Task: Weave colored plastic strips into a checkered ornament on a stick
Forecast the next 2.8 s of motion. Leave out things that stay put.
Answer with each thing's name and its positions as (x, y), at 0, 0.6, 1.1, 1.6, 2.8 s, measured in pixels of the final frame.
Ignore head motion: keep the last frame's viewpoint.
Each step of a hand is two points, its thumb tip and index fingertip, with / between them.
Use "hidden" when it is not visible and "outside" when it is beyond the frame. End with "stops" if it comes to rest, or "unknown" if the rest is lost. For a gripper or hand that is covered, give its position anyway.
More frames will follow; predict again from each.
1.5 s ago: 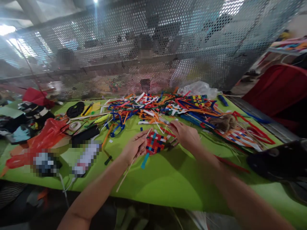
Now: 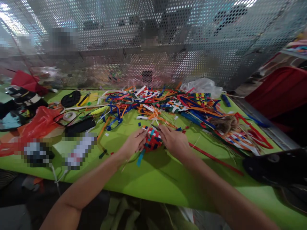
thin bamboo stick: (136, 145) (139, 142) (144, 147) (145, 139) (144, 134)
utility knife: (160, 131) (155, 133) (162, 124) (169, 123) (159, 129)
left hand: (148, 131)/(148, 137) (147, 130)/(146, 137) (153, 136)/(150, 143) (149, 134)/(149, 140) (148, 132)/(147, 139)
right hand: (159, 132)/(157, 129) (156, 135)/(154, 133) (157, 130)/(156, 128) (167, 126)/(165, 122) (160, 131)/(158, 128)

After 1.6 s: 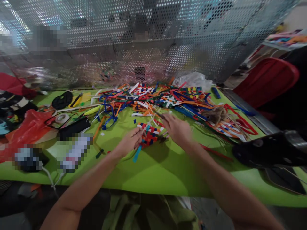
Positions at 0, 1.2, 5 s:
thin bamboo stick: (140, 135) (139, 130) (147, 127)
utility knife: (163, 118) (154, 125) hidden
left hand: (144, 130)/(145, 136) (143, 128)/(143, 134) (145, 129)/(149, 129)
right hand: (161, 121)/(160, 117) (155, 126)/(153, 123) unknown

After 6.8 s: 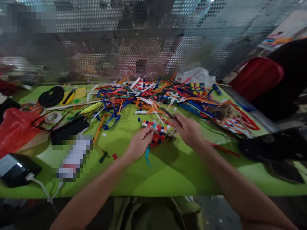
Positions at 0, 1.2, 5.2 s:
thin bamboo stick: (151, 133) (148, 128) (155, 110)
utility knife: (170, 116) (163, 126) (161, 116)
left hand: (155, 132)/(158, 134) (150, 130)/(153, 129) (151, 120)/(154, 122)
right hand: (169, 121)/(168, 123) (166, 125)/(164, 124) (164, 117)/(165, 116)

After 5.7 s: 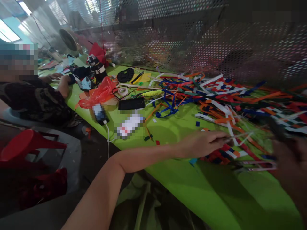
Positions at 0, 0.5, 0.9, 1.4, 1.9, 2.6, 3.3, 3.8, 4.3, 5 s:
thin bamboo stick: (233, 137) (232, 138) (228, 132) (221, 144) (227, 140) (229, 139) (228, 144) (231, 152) (235, 160) (223, 141)
utility knife: (258, 135) (275, 131) (241, 139) (274, 140) (302, 140) (260, 142) outside outside outside (248, 138)
left hand: (227, 140)/(231, 143) (229, 139)/(231, 145) (225, 137)/(229, 144) (232, 142)/(226, 148) (228, 143)/(221, 148) (234, 141)/(222, 147) (237, 145)/(224, 153) unknown

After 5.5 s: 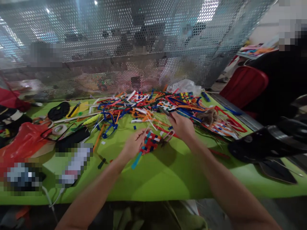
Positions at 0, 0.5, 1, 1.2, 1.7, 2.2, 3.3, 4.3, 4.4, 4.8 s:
thin bamboo stick: (144, 135) (142, 131) (142, 132) (143, 132) (132, 127) (141, 121) (146, 131) (144, 126) stops
utility knife: (168, 114) (159, 119) (154, 128) (167, 116) (162, 116) (167, 121) (168, 114) (155, 123) (152, 128) (155, 123)
left hand: (147, 131)/(150, 130) (147, 130)/(148, 127) (145, 131)/(147, 127) (145, 131)/(148, 127) (133, 122)/(135, 123) (127, 119)/(129, 120) (148, 133)/(150, 130) (145, 130)/(147, 125) stops
right hand: (166, 118)/(167, 121) (161, 122)/(161, 124) (155, 127)/(155, 129) (165, 119)/(165, 122) (163, 119)/(165, 124) (160, 122)/(160, 122) (169, 117)/(167, 111) (157, 124)/(156, 125) stops

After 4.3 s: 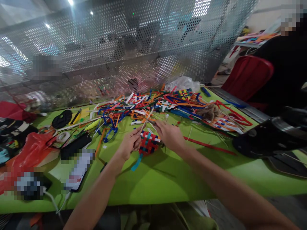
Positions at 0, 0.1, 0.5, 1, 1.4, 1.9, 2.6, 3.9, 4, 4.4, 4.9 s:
utility knife: (153, 124) (151, 128) (153, 123) (167, 111) (156, 123) (165, 116) (159, 118) (152, 124) (151, 126) (152, 124) (168, 110)
right hand: (156, 125)/(155, 125) (154, 126)/(154, 127) (156, 125)/(155, 125) (167, 116)/(166, 116) (159, 122)/(158, 122) (162, 119)/(161, 119) (160, 121)/(159, 122) (155, 125)/(153, 122) (154, 126)/(152, 123) (154, 126)/(152, 124) (169, 114)/(168, 112)

